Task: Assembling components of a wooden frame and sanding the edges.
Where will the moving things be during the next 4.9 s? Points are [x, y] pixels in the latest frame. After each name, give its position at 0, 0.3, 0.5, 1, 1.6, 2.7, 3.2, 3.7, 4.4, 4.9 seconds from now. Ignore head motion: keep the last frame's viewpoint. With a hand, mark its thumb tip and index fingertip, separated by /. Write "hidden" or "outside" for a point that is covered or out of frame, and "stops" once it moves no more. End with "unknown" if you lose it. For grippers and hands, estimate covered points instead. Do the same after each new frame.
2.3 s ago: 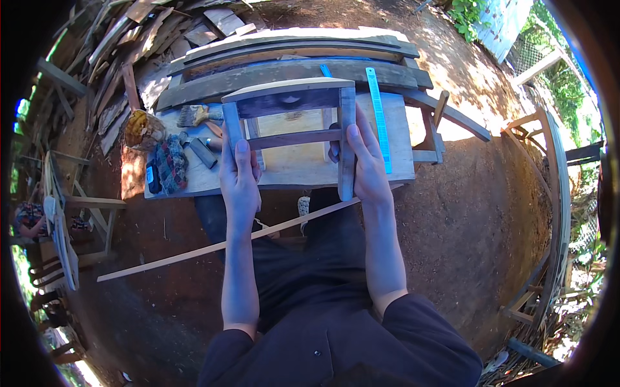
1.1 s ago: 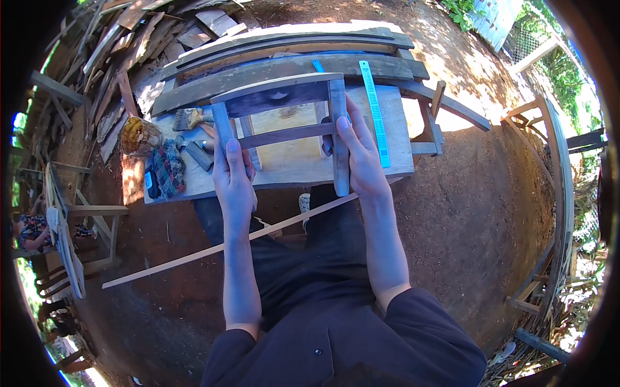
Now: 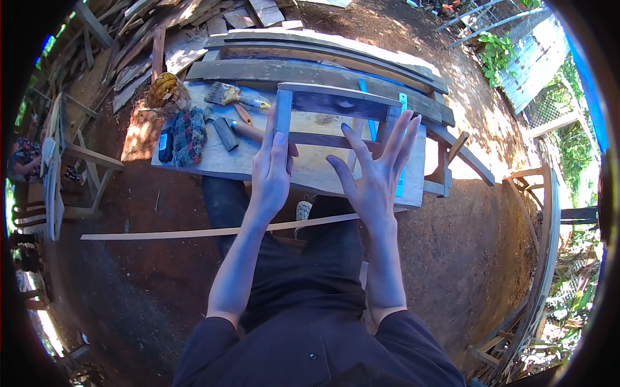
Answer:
left hand: [278, 135]/[272, 109] [280, 137]/[272, 110] [282, 137]/[272, 109] [282, 139]/[275, 122] [291, 139]/[272, 113] [304, 144]/[309, 124] [299, 141]/[307, 122] [299, 139]/[305, 120] [301, 138]/[306, 121] [289, 137]/[270, 114]
right hand: [333, 158]/[344, 128] [334, 150]/[338, 140] [332, 148]/[339, 141] [331, 148]/[336, 138] [330, 147]/[336, 136] [384, 142]/[397, 115] [364, 151]/[373, 130] [365, 149]/[373, 132] [379, 137]/[389, 113] [386, 140]/[391, 119]

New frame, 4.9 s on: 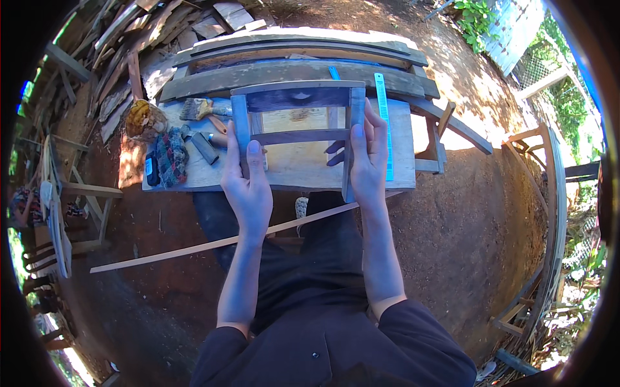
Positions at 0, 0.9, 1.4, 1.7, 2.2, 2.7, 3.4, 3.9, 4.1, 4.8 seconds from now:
small wooden stool frame: [297, 104] [312, 108] [314, 108] [313, 106] [310, 108] [311, 114] [295, 117] [315, 107] [317, 111] [309, 104]
short wooden crosspiece: [298, 136] [313, 133] [313, 134] [316, 134] [313, 135] [311, 141] [300, 151] [321, 137] [319, 135] [312, 134]
left hand: [254, 143]/[234, 123] [271, 143]/[246, 120] [271, 139]/[251, 118] [272, 139]/[251, 117] [269, 138]/[251, 118] [265, 147]/[252, 126] [258, 153]/[236, 133] [272, 141]/[249, 121] [274, 140]/[250, 118] [264, 140]/[249, 119]
right hand: [356, 126]/[359, 102] [364, 123]/[374, 103] [368, 124]/[376, 105] [370, 124]/[381, 103] [367, 123]/[378, 101] [375, 130]/[368, 120] [358, 137]/[354, 126] [373, 128]/[364, 127] [373, 125]/[367, 120] [368, 126]/[363, 117]

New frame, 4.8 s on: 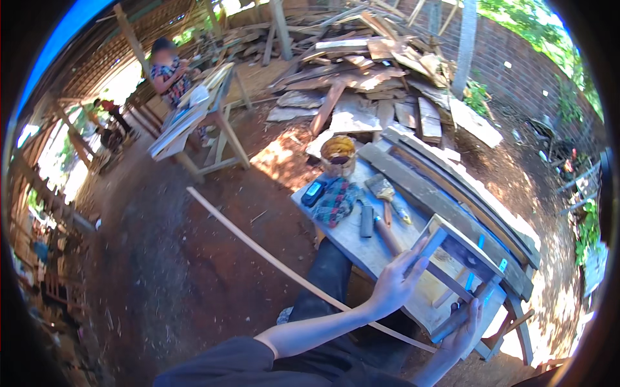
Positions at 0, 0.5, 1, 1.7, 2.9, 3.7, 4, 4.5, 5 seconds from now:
short wooden crosspiece: [449, 282] [451, 284] [453, 283] [454, 283] [452, 284] [452, 282] [453, 281] [453, 287] [429, 272]
left hand: [426, 263]/[426, 240] [428, 263]/[426, 239] [429, 262]/[427, 238] [429, 264]/[429, 239] [429, 266]/[429, 241] [429, 265]/[430, 239] [429, 264]/[429, 238] [430, 267]/[434, 245] [414, 259]/[419, 241]
right hand: [480, 301]/[480, 292] [474, 302]/[477, 289] [476, 302]/[478, 288] [475, 303]/[484, 284] [473, 301]/[479, 286] [471, 302]/[480, 282] [471, 301]/[481, 279] [489, 302]/[498, 293] [426, 278]/[438, 266]

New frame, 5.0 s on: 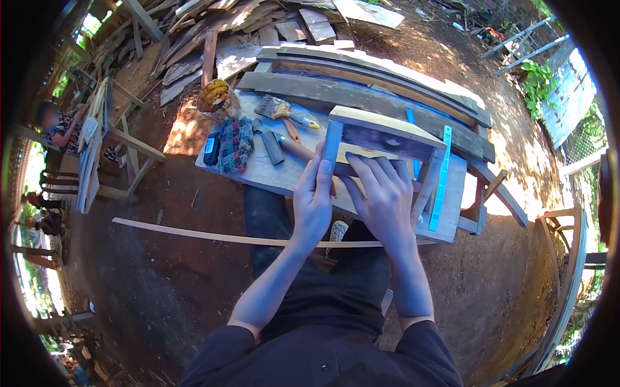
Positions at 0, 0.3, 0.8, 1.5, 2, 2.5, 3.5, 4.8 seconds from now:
small wooden stool frame: [384, 145] [380, 144] [381, 142] [378, 146] [375, 142] [374, 139] [373, 33] [350, 48]
short wooden crosspiece: [349, 170] [346, 170] [366, 172] [372, 177] [370, 182] [381, 186] [318, 202] [145, 301]
left hand: [326, 164]/[324, 141] [330, 165]/[323, 140] [327, 163]/[318, 139] [324, 165]/[317, 141] [357, 185]/[359, 163] [374, 198]/[374, 179] [318, 218]/[325, 209] [205, 340]/[215, 338]
right hand: [349, 178]/[355, 159] [349, 176]/[349, 161] [351, 178]/[349, 159] [418, 180]/[414, 168] [421, 178]/[409, 165] [414, 164]/[408, 163] [372, 33]/[387, 24] [352, 87]/[355, 31]

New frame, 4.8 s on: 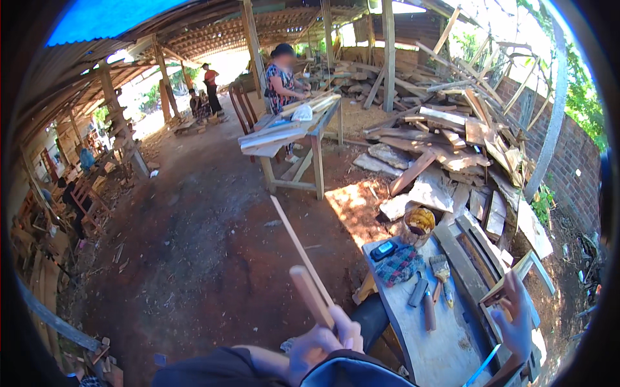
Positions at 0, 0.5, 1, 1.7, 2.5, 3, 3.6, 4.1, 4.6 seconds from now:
short wooden crosspiece: [314, 298] [312, 347] [295, 346] [291, 343] [277, 349] [280, 346] [284, 346] [280, 350] [287, 350]
left hand: [331, 361]/[329, 365] [329, 359]/[333, 361] [308, 348]/[320, 349] [311, 372]/[322, 369] [303, 370]/[323, 370] [294, 371]/[314, 371] [305, 378]/[322, 381] outside/[326, 384] [333, 386]/[331, 384]
right hand: [501, 303]/[527, 268] [469, 200]/[474, 146] [372, 279]/[337, 231] [294, 257]/[280, 155] [338, 264]/[334, 208] [336, 268]/[341, 190] [359, 293]/[346, 211] [340, 239]/[343, 150] [385, 301]/[395, 266]

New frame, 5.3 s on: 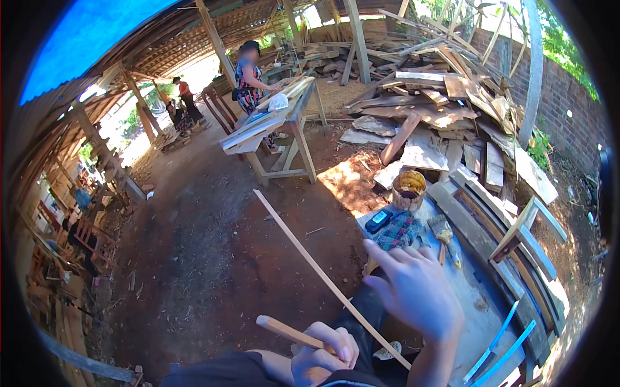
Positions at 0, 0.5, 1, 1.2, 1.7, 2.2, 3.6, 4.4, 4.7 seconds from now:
short wooden crosspiece: [294, 336] [336, 270] [429, 338] [431, 327] [372, 311] [390, 353] [472, 310] stops
long thin wooden strip: [325, 278] [325, 278] [325, 278] [325, 278] [325, 278] [394, 340] [441, 356] [332, 322] [336, 312]
dark gray folded sandpaper: hidden [421, 255] [421, 255] [421, 255] [421, 255] [421, 255] [421, 255] [418, 248] [434, 269]
left hand: [327, 371]/[337, 365] [376, 347]/[383, 338] outside outside [376, 318]/[381, 310] [387, 354]/[399, 349] [445, 365]/[457, 351] [409, 317]/[414, 302] [424, 323]/[433, 304]
right hand: [369, 285]/[368, 247] [420, 336]/[425, 319] [429, 364]/[437, 349] [435, 355]/[447, 339] [493, 368]/[490, 372] outside outside/[473, 383] [413, 259]/[425, 243] [430, 274]/[433, 261]

